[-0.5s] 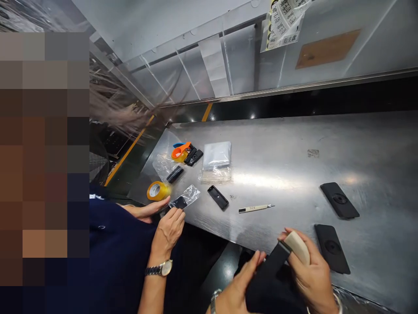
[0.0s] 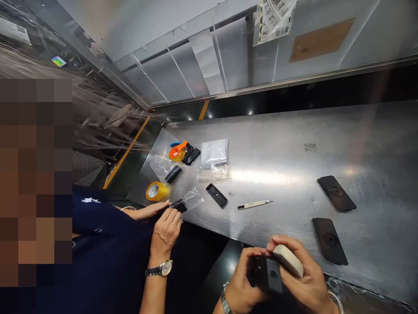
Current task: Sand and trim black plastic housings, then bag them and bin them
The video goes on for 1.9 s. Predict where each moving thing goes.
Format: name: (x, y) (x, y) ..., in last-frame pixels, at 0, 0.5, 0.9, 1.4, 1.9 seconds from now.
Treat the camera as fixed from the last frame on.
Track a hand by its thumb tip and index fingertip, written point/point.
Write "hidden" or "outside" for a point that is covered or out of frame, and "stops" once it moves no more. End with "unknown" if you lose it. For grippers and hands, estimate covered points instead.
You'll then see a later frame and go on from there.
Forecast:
black plastic housing: (266, 274) (265, 267) (247, 260) (244, 260) (242, 260)
beige sanding block: (289, 260) (279, 244) (275, 221) (279, 222) (283, 224)
left hand: (275, 293)/(263, 257) (275, 297)/(263, 249) (236, 251)/(254, 244) unknown
right hand: (274, 259)/(274, 242) (267, 243)/(267, 231) (269, 219)/(271, 212) (270, 217)/(273, 209) (245, 206)/(251, 206)

